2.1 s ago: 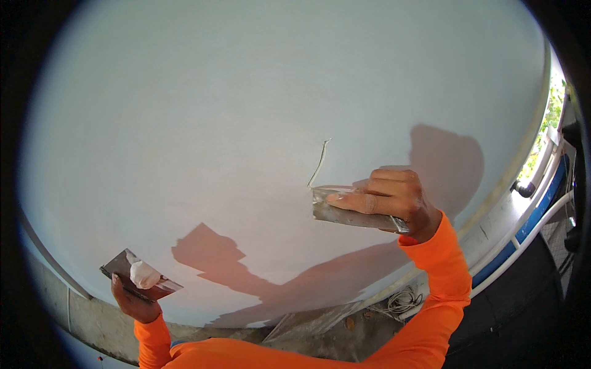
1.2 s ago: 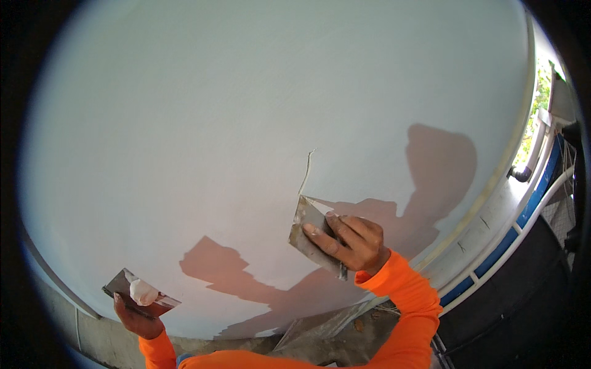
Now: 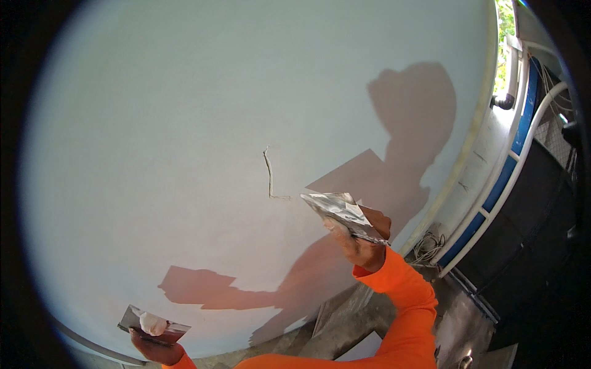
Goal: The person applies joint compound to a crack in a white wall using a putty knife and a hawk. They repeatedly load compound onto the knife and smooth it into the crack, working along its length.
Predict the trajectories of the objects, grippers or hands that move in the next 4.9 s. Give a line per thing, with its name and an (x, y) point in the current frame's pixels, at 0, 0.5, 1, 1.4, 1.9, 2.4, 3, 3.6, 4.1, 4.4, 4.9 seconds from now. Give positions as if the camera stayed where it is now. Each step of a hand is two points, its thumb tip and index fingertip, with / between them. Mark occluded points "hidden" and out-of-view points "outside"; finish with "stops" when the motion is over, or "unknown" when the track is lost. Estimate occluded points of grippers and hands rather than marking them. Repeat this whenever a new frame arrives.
smeared steel putty knife: (344, 215) (322, 234) (319, 244) (329, 248) (322, 264) (323, 272) (321, 272) (327, 293) (314, 287) (330, 261) (279, 266)
metal hawk plate with lump of white compound: (153, 327) (150, 324) (148, 324) (145, 330) (142, 334) (144, 339) (132, 330) (125, 325) (129, 330) (135, 324) (142, 322)
left hand: (131, 332)/(135, 316) (125, 322)/(135, 315) (125, 329)/(130, 313) (143, 333)/(123, 329) (136, 343)/(121, 334) (134, 349)/(121, 339) (134, 330)/(115, 326) (127, 325)/(106, 319) (124, 333)/(107, 329) (117, 328)/(115, 313) (122, 328)/(123, 312)
right hand: (330, 220)/(332, 201) (310, 235)/(316, 215) (309, 246)/(312, 227) (323, 250)/(323, 229) (315, 267)/(315, 250) (315, 273)/(311, 254) (308, 275)/(308, 267) (318, 286)/(320, 274) (307, 290)/(308, 280) (324, 269)/(322, 259) (287, 268)/(289, 254)

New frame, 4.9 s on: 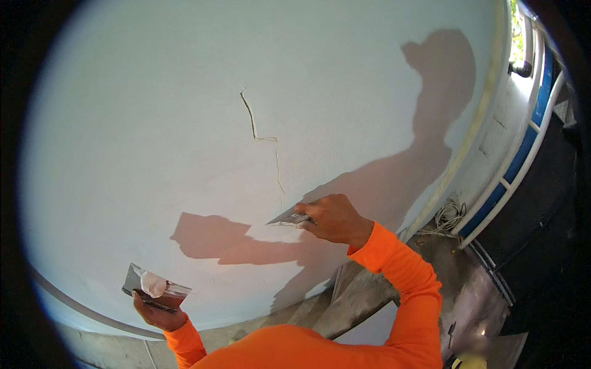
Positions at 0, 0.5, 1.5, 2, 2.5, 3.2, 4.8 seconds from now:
smeared steel putty knife: (294, 218) (300, 182) (294, 198) (311, 195) (319, 198) (334, 187) (306, 218)
metal hawk plate with lump of white compound: (155, 288) (159, 287) (156, 288) (156, 291) (155, 286) (161, 272) (151, 259)
left hand: (134, 295)/(136, 279) (133, 295)/(139, 278) (130, 286)/(143, 283) (129, 296)/(136, 284) (128, 283)/(140, 271) (134, 265)/(147, 249) (129, 254)/(143, 240)
right hand: (302, 219)/(304, 204) (303, 183)/(298, 158) (309, 191)/(292, 168) (311, 197)/(309, 174) (307, 202)/(315, 182) (319, 191)/(329, 171) (299, 218)/(312, 199)

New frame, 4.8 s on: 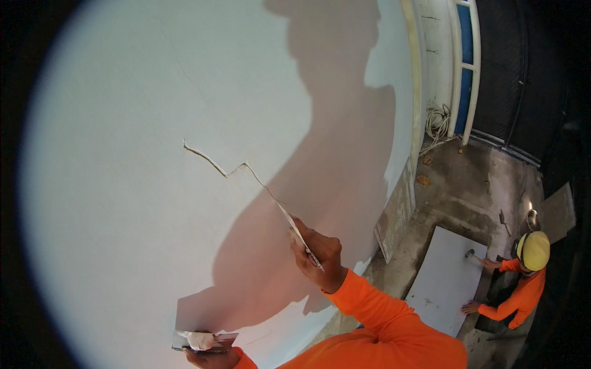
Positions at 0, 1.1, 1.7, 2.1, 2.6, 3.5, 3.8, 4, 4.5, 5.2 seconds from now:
smeared steel putty knife: (300, 236) (316, 226) (324, 224) (319, 222) (319, 234) (305, 255) (306, 258) (306, 259) (270, 162) (254, 187)
metal hawk plate with lump of white compound: (203, 341) (203, 340) (204, 341) (206, 344) (205, 342) (208, 351) (206, 351) (206, 344) (210, 333) (237, 320)
left hand: (183, 349)/(186, 330) (184, 345)/(187, 330) (183, 345)/(193, 336) (187, 347)/(197, 337) (185, 351)/(191, 335) (192, 346)/(194, 342) (193, 346)/(193, 343) (192, 346)/(192, 336) (191, 347)/(189, 330) (221, 334)/(218, 317)
right hand: (295, 238)/(293, 216) (297, 240)/(290, 244) (306, 243)/(303, 242) (306, 239)/(302, 236) (310, 251)/(305, 242) (300, 260)/(301, 234) (305, 256)/(302, 237) (299, 262)/(301, 241) (298, 177)/(277, 153) (251, 203)/(249, 192)

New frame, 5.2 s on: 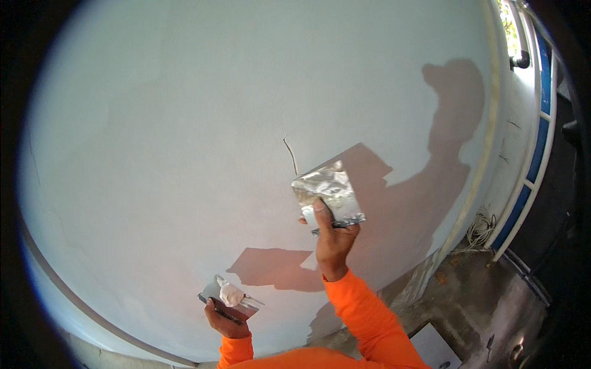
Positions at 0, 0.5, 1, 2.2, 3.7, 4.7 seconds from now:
smeared steel putty knife: (328, 196) (342, 194) (335, 192) (336, 193) (366, 115) (361, 42)
metal hawk plate with lump of white compound: (229, 298) (239, 299) (238, 302) (210, 296) (211, 294) (222, 292)
left hand: (206, 300)/(214, 285) (218, 298)/(232, 305) (217, 301)/(226, 310) (185, 296)/(195, 285) (194, 297)/(200, 291) (206, 296)/(209, 285)
right hand: (319, 206)/(321, 197) (323, 202)/(328, 193) (322, 193)/(331, 185) (319, 194)/(323, 191) (346, 137)/(347, 130) (353, 55)/(353, 61)

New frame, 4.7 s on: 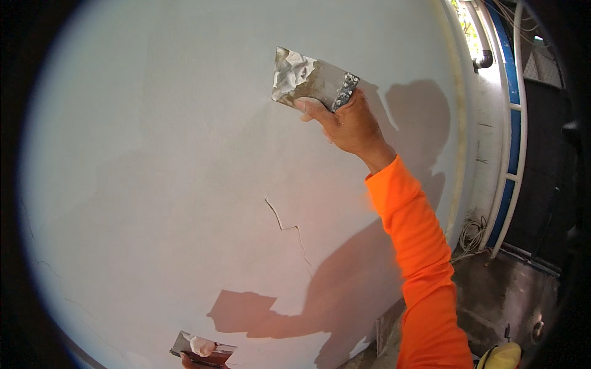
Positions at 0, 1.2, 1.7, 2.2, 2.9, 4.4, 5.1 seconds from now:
smeared steel putty knife: (312, 83) (321, 108) (317, 109) (321, 128) (329, 167) (332, 92) (263, 246)
metal hawk plate with lump of white compound: (202, 350) (183, 344) (192, 337) (194, 335) (191, 337) (177, 326) (189, 325)
left hand: (186, 354)/(189, 343) (172, 348)/(172, 339) (179, 343)/(181, 332) (180, 342)/(183, 329) (177, 340)/(180, 330) (167, 318)/(168, 309) (162, 324)/(174, 310)
right hand: (302, 102)/(306, 107) (302, 132)/(303, 129) (307, 129)/(305, 128) (306, 153)/(305, 148) (313, 190)/(312, 184) (333, 111)/(333, 99) (288, 248)/(276, 229)

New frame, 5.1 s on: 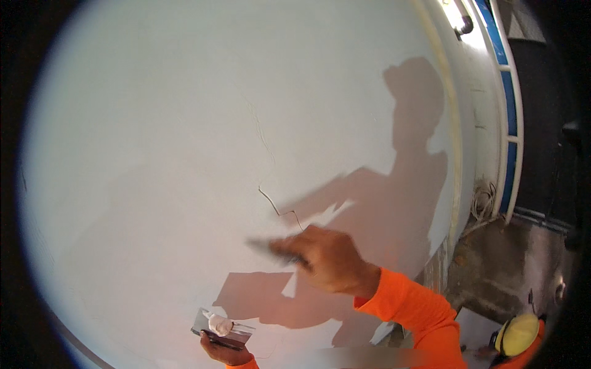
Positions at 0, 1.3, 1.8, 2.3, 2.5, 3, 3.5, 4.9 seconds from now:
smeared steel putty knife: (273, 249) (372, 278) (338, 275) (297, 304) (293, 297) (304, 255) (298, 258) (306, 279)
metal hawk plate with lump of white compound: (223, 329) (226, 337) (213, 345) (233, 364) (238, 362) (235, 354) stops
left hand: (199, 333)/(207, 318) (205, 328)/(216, 321) (192, 339)/(202, 330) (215, 362)/(223, 356) (218, 360)/(226, 355) (217, 350)/(225, 343) (220, 344)/(229, 337) (217, 343)/(227, 336)
right hand: (294, 247)/(282, 232) (372, 281)/(369, 285) (331, 291)/(336, 277) (297, 310)/(298, 313) (294, 305)/(294, 302) (298, 259)/(303, 251) (289, 262)/(288, 257) (298, 283)/(299, 279)

